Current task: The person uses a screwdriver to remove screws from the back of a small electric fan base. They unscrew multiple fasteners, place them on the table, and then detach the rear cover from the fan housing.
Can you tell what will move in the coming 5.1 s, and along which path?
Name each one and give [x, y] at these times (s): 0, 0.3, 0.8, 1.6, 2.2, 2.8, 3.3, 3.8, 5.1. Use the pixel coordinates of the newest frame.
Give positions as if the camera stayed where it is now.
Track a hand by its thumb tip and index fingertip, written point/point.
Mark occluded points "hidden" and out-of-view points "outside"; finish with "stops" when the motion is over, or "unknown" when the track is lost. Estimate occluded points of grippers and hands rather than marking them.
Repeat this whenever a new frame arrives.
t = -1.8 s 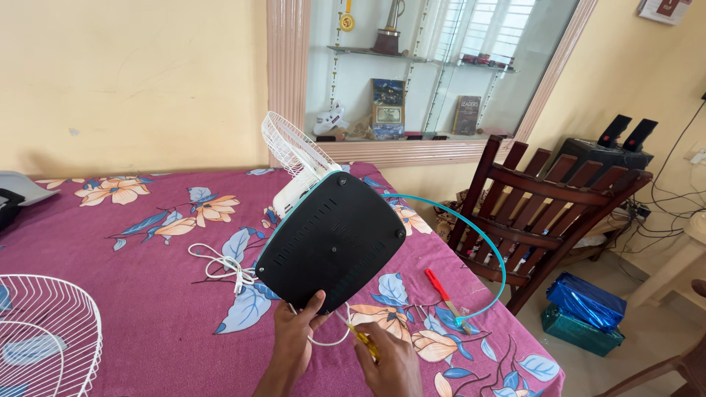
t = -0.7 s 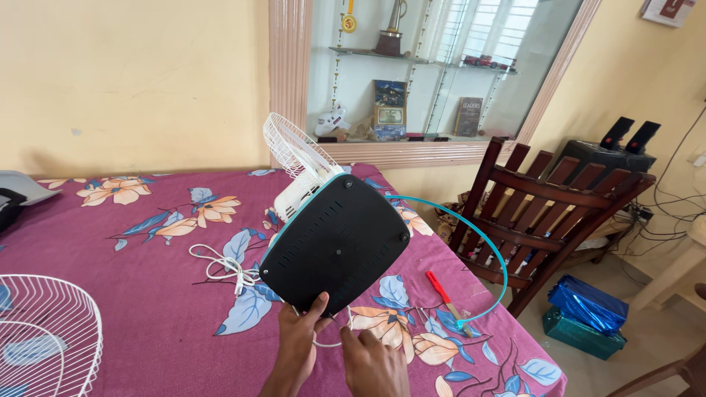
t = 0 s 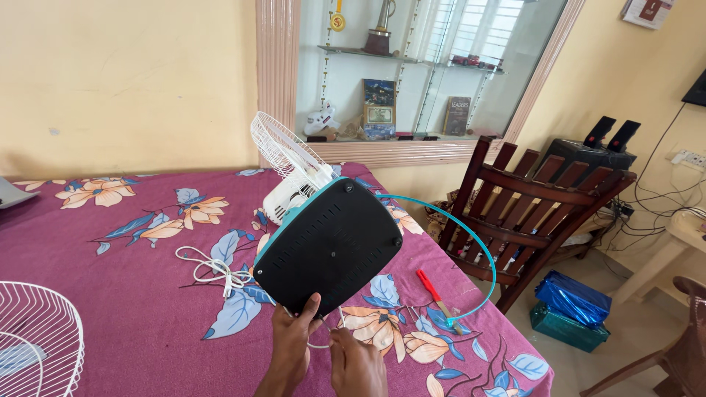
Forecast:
yellow screwdriver: [333, 335] [335, 336] [345, 335] [353, 336] [337, 337] [336, 334] [334, 333] [332, 337] [339, 348]
small black rubber foot with screw: [396, 241] [391, 237] [385, 228] [384, 226] [384, 226] [382, 227] [382, 227] [390, 234] [399, 248]
left hand: [315, 295]/[310, 287] [312, 298]/[302, 287] [306, 291]/[306, 286] [299, 288]/[299, 285] [296, 289]/[295, 283] [297, 289]/[296, 285] [296, 290]/[297, 286] [306, 293]/[306, 283] [314, 298]/[313, 291]
right hand: [333, 341]/[332, 331] [337, 338]/[334, 342] [349, 330]/[344, 334] [354, 342]/[356, 328] [341, 350]/[343, 338] [340, 348]/[341, 338] [339, 348]/[340, 338] [334, 351]/[340, 334] [347, 343]/[330, 351]

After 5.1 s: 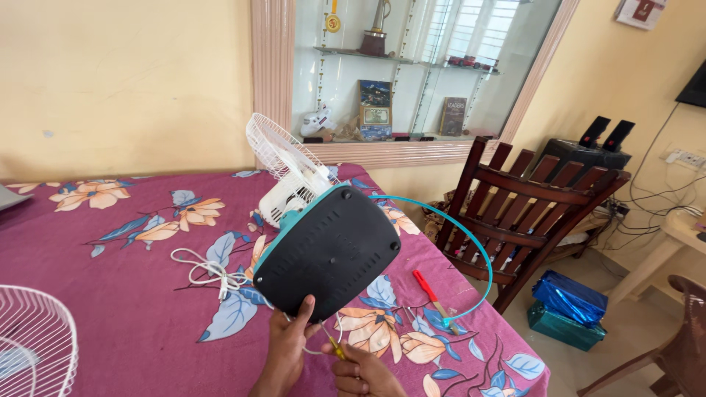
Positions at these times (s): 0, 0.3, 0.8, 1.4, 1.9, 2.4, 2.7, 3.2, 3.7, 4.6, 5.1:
yellow screwdriver: [336, 347] [346, 336] [339, 337] [333, 333] [328, 331] [330, 333] [331, 333] [329, 334] [358, 318] [329, 321] [319, 320]
small black rubber foot with screw: [395, 246] [393, 241] [390, 234] [390, 234] [392, 237] [392, 237] [392, 236] [390, 235] [382, 216] [382, 218] [382, 223]
left hand: [310, 298]/[309, 291] [305, 295]/[301, 286] [303, 293]/[297, 283] [299, 292]/[295, 285] [302, 294]/[298, 284] [305, 292]/[303, 286] [305, 293]/[298, 282] [304, 293]/[297, 282] [290, 283]/[293, 274] [292, 286]/[292, 279] [286, 284]/[292, 276]
right hand: [344, 342]/[327, 350] [352, 335]/[340, 336] [342, 347]/[337, 327] [339, 345]/[333, 327] [332, 346]/[331, 322] [329, 340]/[334, 327] [331, 336]/[331, 328] [331, 336]/[322, 338] [352, 321]/[354, 314] [335, 334]/[331, 319] [324, 338]/[324, 325]

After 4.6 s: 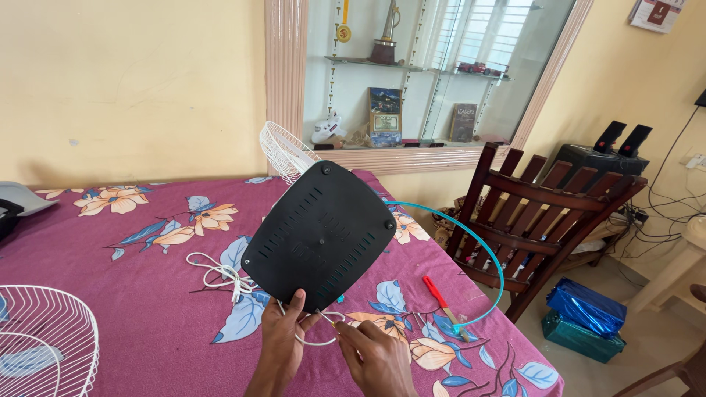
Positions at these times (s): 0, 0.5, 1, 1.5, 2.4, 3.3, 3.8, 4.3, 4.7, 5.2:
table fan with black and teal base: [316, 224] [315, 226] [315, 228] [312, 227] [305, 215] [326, 226] [332, 233] [334, 244] [337, 251] [329, 233]
yellow screwdriver: [335, 325] [326, 325] [318, 320] [328, 331] [347, 321] [381, 330] [377, 328] [372, 328] [379, 336] [381, 332]
small black rubber foot with screw: [389, 224] [389, 228] [389, 235] [384, 227] hidden [477, 387] [477, 387] [477, 387] [477, 387] [456, 361]
left hand: [300, 290]/[300, 283] [294, 288]/[300, 280] [295, 287]/[297, 281] [292, 288]/[295, 279] [290, 280]/[279, 265] [303, 293]/[303, 282] [299, 295]/[300, 287] [308, 303]/[300, 297] [312, 307]/[289, 290] [289, 294]/[277, 278]
right hand: [342, 339]/[337, 323] [331, 342]/[331, 330] [328, 339]/[329, 324] [331, 334]/[332, 332] [357, 322]/[355, 328] [378, 337]/[382, 328] [371, 334]/[377, 324] [370, 334]/[374, 321] [382, 343]/[386, 326] [468, 387]/[473, 365]

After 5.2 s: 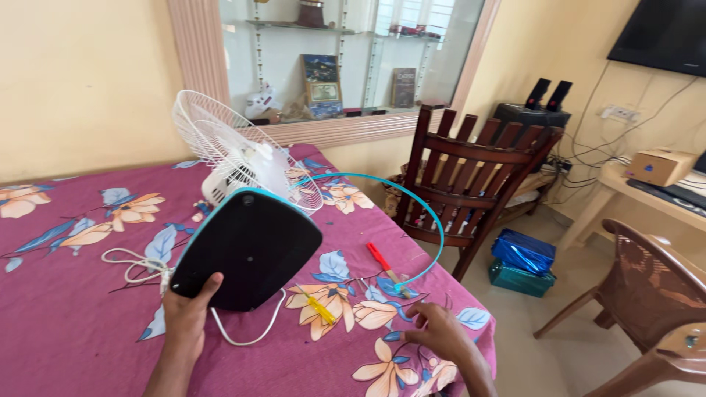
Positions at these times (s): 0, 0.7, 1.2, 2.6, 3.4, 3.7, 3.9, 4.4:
table fan with black and teal base: [245, 210] [231, 204] stops
small black rubber foot with screw: [392, 317] [365, 290] [334, 250] [299, 252] [292, 257] stops
left hand: [221, 277]/[207, 263] [209, 267]/[157, 254] [280, 228]/[245, 174] [289, 255]/[290, 234] [279, 255]/[283, 252] [276, 254]/[280, 250] [282, 258]/[285, 252] [280, 264]/[288, 254]
right hand: [407, 338]/[411, 318] [365, 296]/[362, 287] [338, 255]/[334, 247] [303, 254]/[300, 245] [301, 258]/[295, 249] [301, 258]/[297, 251] [296, 261]/[292, 255] [295, 261]/[292, 256]

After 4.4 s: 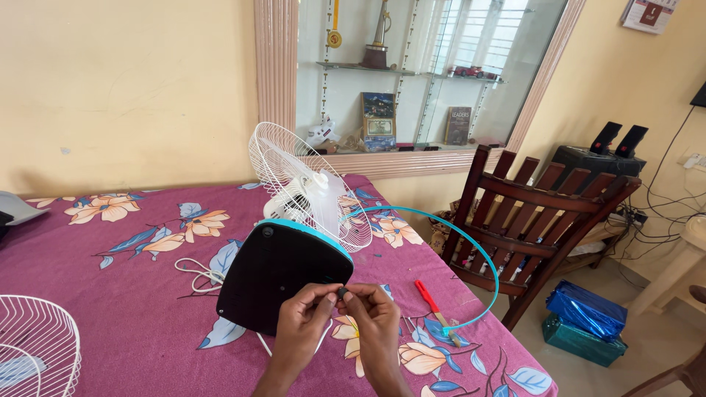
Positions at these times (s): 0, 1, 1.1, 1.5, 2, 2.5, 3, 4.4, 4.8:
small black rubber foot with screw: [342, 292] [343, 298] [342, 299] [344, 297] [345, 298] [353, 294] [350, 293] [347, 271] [349, 270]
left hand: [333, 297]/[342, 287] [339, 296]/[340, 292] [336, 296]/[339, 293] [340, 301]/[343, 296] [340, 298]/[344, 292] [350, 303]/[352, 291] [345, 297]/[346, 294] [338, 269]/[323, 233] [339, 269]/[326, 233]
right hand: [348, 296]/[345, 290] [349, 300]/[344, 295] [348, 300]/[344, 296] [351, 299]/[348, 297] [350, 304]/[346, 297] [357, 302]/[354, 296] [357, 300]/[351, 295] [351, 276]/[352, 267] [350, 273]/[353, 271]

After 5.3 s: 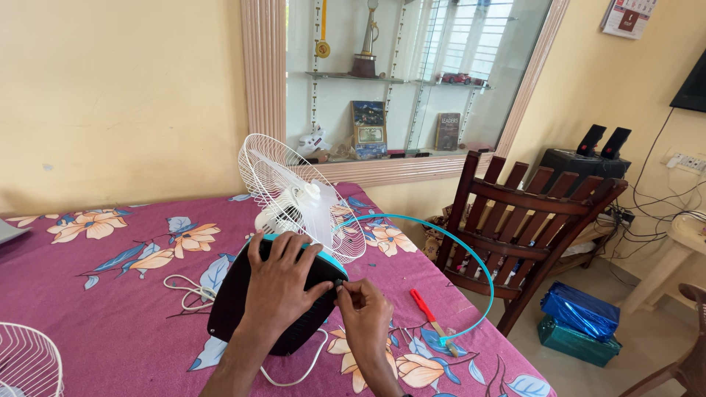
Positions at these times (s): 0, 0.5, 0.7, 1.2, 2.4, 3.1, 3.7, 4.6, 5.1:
yellow screwdriver: [358, 357] [358, 357] [358, 357] [358, 357] [358, 357] [364, 347] [366, 340] [367, 329] [358, 318]
left hand: [330, 287]/[315, 247] [330, 286]/[316, 246] [331, 286]/[315, 248] [332, 287]/[316, 251] [297, 282]/[282, 247] [182, 312]/[157, 302] [334, 300]/[328, 247] [336, 292]/[323, 254] [337, 291]/[324, 255]
right hand: [341, 288]/[343, 287] [339, 291]/[343, 283] [340, 290]/[346, 284] [341, 283]/[351, 276] [368, 335]/[369, 331] [364, 348]/[368, 338] [359, 333]/[364, 317] [357, 329]/[358, 310] [349, 325]/[352, 304]

